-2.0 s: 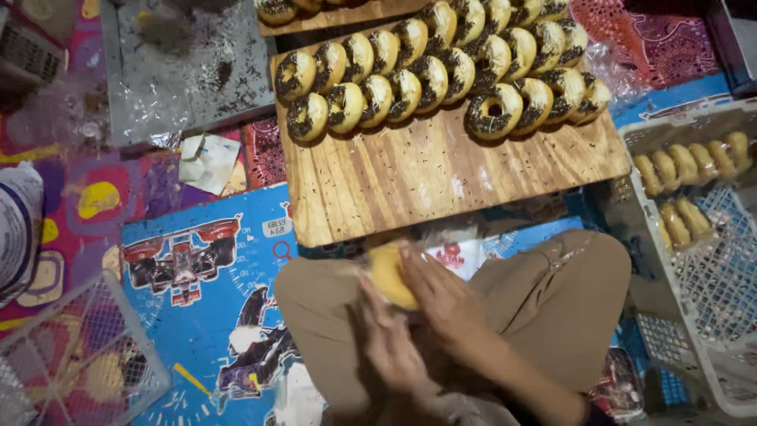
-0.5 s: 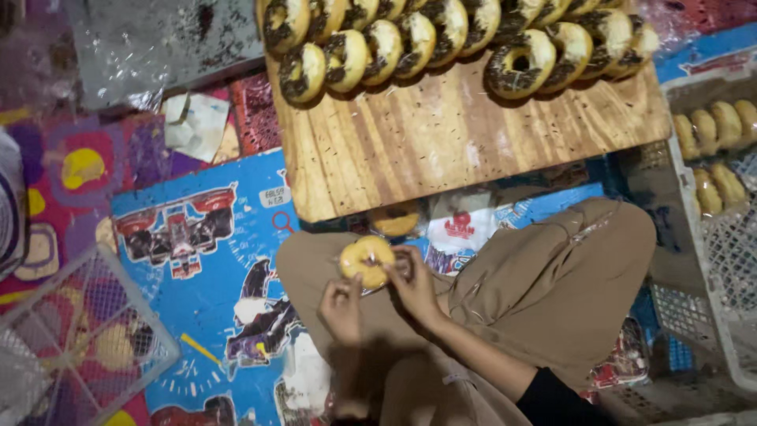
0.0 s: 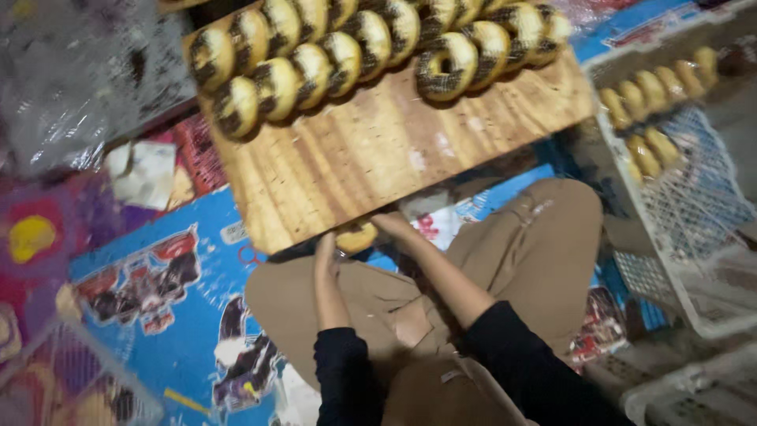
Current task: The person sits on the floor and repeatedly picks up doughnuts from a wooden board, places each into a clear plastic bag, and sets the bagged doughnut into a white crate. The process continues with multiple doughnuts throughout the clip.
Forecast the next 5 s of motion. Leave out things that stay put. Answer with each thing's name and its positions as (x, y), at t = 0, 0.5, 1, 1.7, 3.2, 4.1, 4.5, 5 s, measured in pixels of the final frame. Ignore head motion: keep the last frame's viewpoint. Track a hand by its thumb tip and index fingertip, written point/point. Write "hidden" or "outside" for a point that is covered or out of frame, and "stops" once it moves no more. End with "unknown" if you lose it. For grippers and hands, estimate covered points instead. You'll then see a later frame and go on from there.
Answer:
bagged doughnut: (356, 237) (437, 267) (730, 117) (677, 115) (678, 154) stops
stack of bagged doughnuts: (356, 239) (432, 246) outside (706, 102) (713, 139) stops
chocolate and cheese doughnut: (445, 66) (445, 66) (445, 66) (445, 66) (445, 66) (364, 249) (344, 237) (445, 335)
clear plastic bag with red logo: hidden hidden hidden hidden (378, 242) (340, 260) (329, 250) (437, 342)
left hand: (335, 217)/(336, 218) (407, 239)/(391, 221) (415, 251)/(409, 231) (398, 262)/(406, 258) (343, 234)/(353, 210) (292, 265)/(296, 217) (306, 261)/(327, 217) (418, 311)/(427, 303)
right hand: (363, 214)/(366, 215) (427, 274)/(429, 212) (698, 132)/(747, 94) (649, 109)/(686, 86) (403, 291)/(380, 244) (350, 293)/(364, 211) (365, 288)/(364, 244) (414, 325)/(402, 312)

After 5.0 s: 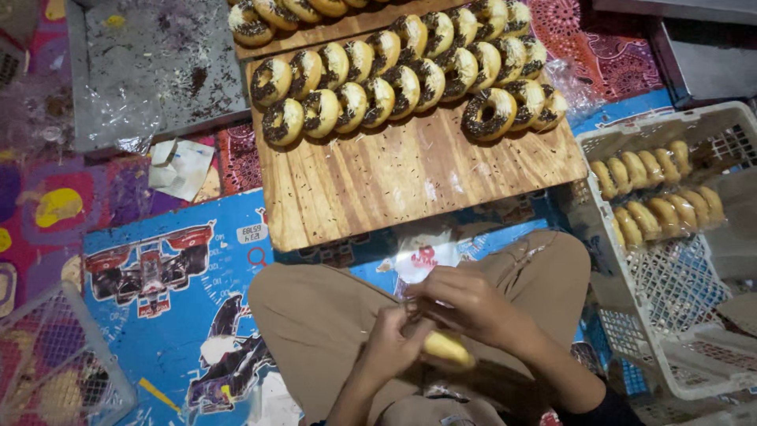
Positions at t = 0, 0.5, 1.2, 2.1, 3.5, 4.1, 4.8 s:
chocolate and cheese doughnut: (444, 348) hidden hidden (363, 299) (353, 275) (376, 256) (377, 258)
clear plastic bag with red logo: (440, 341) hidden hidden (362, 303) (354, 276) (376, 256) (377, 258)
left hand: (423, 317)/(432, 313) (413, 332)/(417, 329) (386, 336)/(384, 337) (324, 291)/(330, 274) (339, 284)/(327, 285) (398, 273)/(393, 263) (447, 268)/(426, 233)
right hand: (424, 315)/(416, 299) (438, 328)/(433, 307) (408, 336)/(399, 317) (363, 316)/(365, 276) (420, 255)/(421, 252) (430, 249)/(429, 235) (470, 284)/(471, 238)

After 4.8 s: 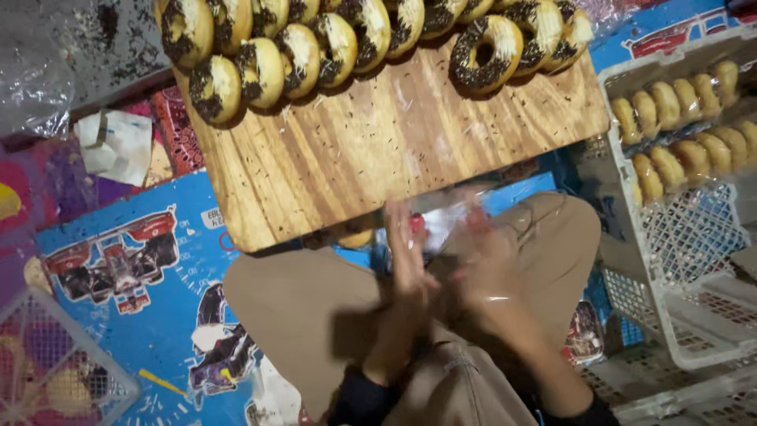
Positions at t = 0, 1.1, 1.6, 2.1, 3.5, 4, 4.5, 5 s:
chocolate and cheese doughnut: (486, 53) (341, 256) (382, 291) (432, 361) (347, 306) (318, 292) (356, 218) (362, 220)
clear plastic bag with red logo: (475, 231) (328, 259) (382, 295) (431, 363) (347, 308) (318, 291) (356, 218) (362, 221)
left hand: (427, 270)/(402, 218) (307, 256)/(304, 196) (359, 255)/(350, 228) (406, 318)/(407, 312) (290, 300)/(293, 297) (297, 301)/(292, 305) (337, 225)/(327, 232) (375, 222)/(345, 209)
right hand: (458, 271)/(459, 218) (356, 288)/(388, 214) (405, 319)/(397, 310) (424, 347)/(401, 325) (369, 274)/(371, 271) (395, 251)/(401, 264) (431, 197)/(430, 182) (425, 191)/(421, 182)

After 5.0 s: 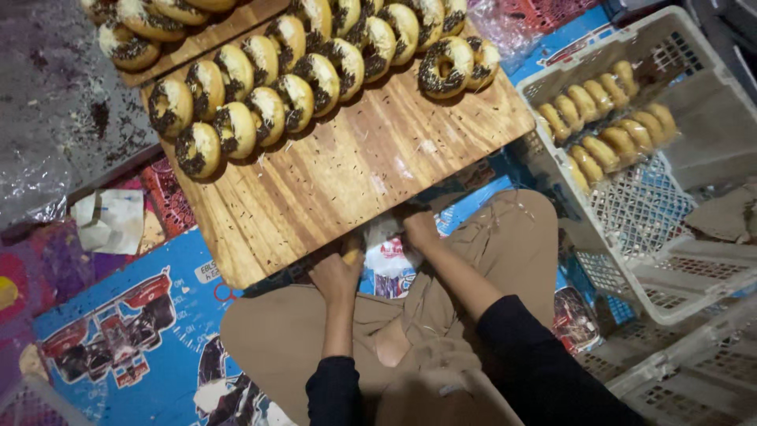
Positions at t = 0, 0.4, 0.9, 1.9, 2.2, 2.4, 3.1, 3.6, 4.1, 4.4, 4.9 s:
chocolate and cheese doughnut: (350, 253) (345, 257) (329, 266) (329, 266) (329, 266) (329, 266) (329, 266) (329, 266) (329, 266) (329, 266) hidden
chocolate and cheese doughnut: (446, 67) (446, 67) (446, 67) (443, 79) (379, 247) (347, 274) (402, 360) (426, 373) (308, 331) (334, 359) (277, 305)
clear plastic bag with red logo: (350, 253) (344, 257) (331, 265) (331, 265) (331, 265) (331, 265) (331, 265) (331, 265) (331, 265) (331, 265) hidden
clear plastic bag with red logo: hidden hidden (410, 244) (286, 267) (303, 244) (334, 272) (396, 364) (421, 376) (311, 331) (333, 364) (276, 305)
left hand: (363, 253)/(334, 246) (359, 254)/(334, 251) (408, 247)/(394, 228) (242, 264)/(263, 242) (256, 247)/(276, 215) (288, 280)/(301, 235) (347, 315)/(340, 281) (399, 346)/(395, 346) (297, 359)/(269, 328) (297, 350)/(306, 334) (247, 325)/(247, 326)
right hand: (405, 220)/(400, 213) (402, 225)/(398, 221) (420, 273)/(408, 265) (445, 111)/(436, 28) (387, 264)/(421, 167) (356, 303)/(390, 224) (391, 326)/(382, 314) (408, 368)/(384, 342) (383, 334)/(362, 307) (335, 332)/(319, 309) (312, 285)/(312, 284)

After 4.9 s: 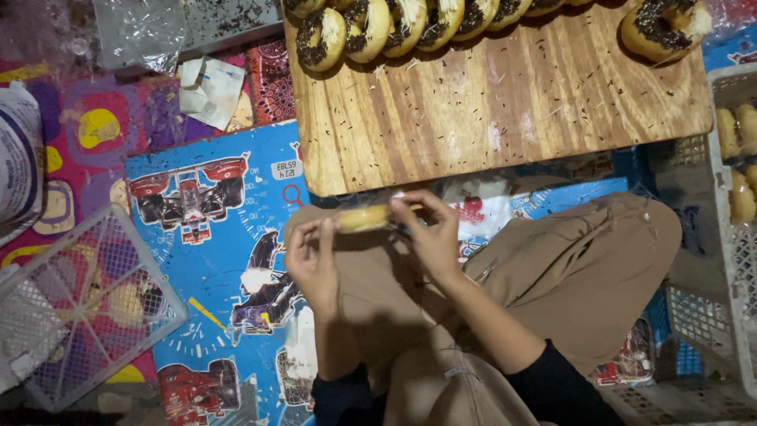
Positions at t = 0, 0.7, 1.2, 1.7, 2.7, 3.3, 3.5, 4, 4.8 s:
chocolate and cheese doughnut: (363, 219) (408, 209) (418, 200) (407, 206) stops
chocolate and cheese doughnut: (664, 26) (664, 26) (664, 26) (664, 26) (501, 203) (438, 205) (465, 264) (499, 337) (412, 268)
clear plastic bag with red logo: (363, 219) (408, 209) (418, 200) (407, 207) stops
clear plastic bag with red logo: hidden hidden hidden (556, 205) (398, 173) (433, 209) (473, 262) (500, 344) (411, 271)
left hand: (329, 228)/(328, 229) (391, 202)/(386, 204) (447, 209)/(413, 194) (577, 276)/(585, 242) (352, 173)/(382, 137) (428, 211)/(444, 160) (435, 235)/(415, 194) (481, 297)/(482, 299) (412, 308)/(395, 277)
right hand: (400, 211)/(399, 210) (486, 190)/(488, 178) (483, 192)/(486, 186) (526, 233)/(527, 197) (501, 232)/(593, 145) (462, 264)/(484, 233) (487, 280)/(478, 267) (498, 310)/(478, 286) (430, 289)/(439, 246)

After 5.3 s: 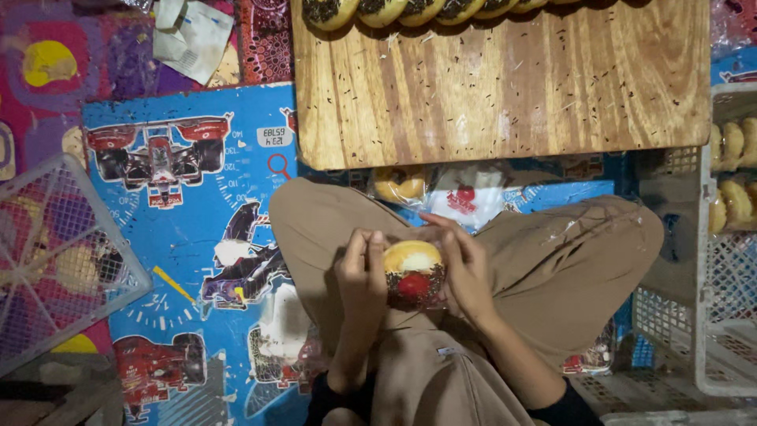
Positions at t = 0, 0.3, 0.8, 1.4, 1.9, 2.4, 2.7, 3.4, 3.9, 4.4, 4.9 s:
chocolate and cheese doughnut: (413, 273) (359, 224) (328, 244) (419, 189) (436, 195) (642, 253) outside (721, 253) outside (746, 263) (746, 263)
stack of bagged doughnuts: hidden hidden (401, 193) (416, 192) (429, 190) (614, 210) outside (743, 246) outside outside outside
clear plastic bag with red logo: (413, 278) (362, 224) (332, 247) (416, 190) (422, 195) (596, 246) outside hidden hidden hidden hidden
left hand: (378, 233)/(383, 242) (327, 229)/(328, 232) (309, 267)/(308, 273) (406, 168)/(393, 167) (420, 176)/(413, 168) (586, 250)/(555, 175) (491, 235)/(487, 209) (444, 238)/(451, 233) (472, 244)/(472, 236) (457, 250)/(454, 233) (524, 228)/(527, 225)
right hand: (447, 235)/(426, 225) (404, 204)/(403, 206) (372, 242)/(377, 240) (425, 173)/(461, 174) (423, 203)/(458, 174) (589, 257)/(626, 193) outside (689, 259)/(728, 228) (756, 223)/outside (489, 163)/(496, 141) (503, 266)/(503, 247)

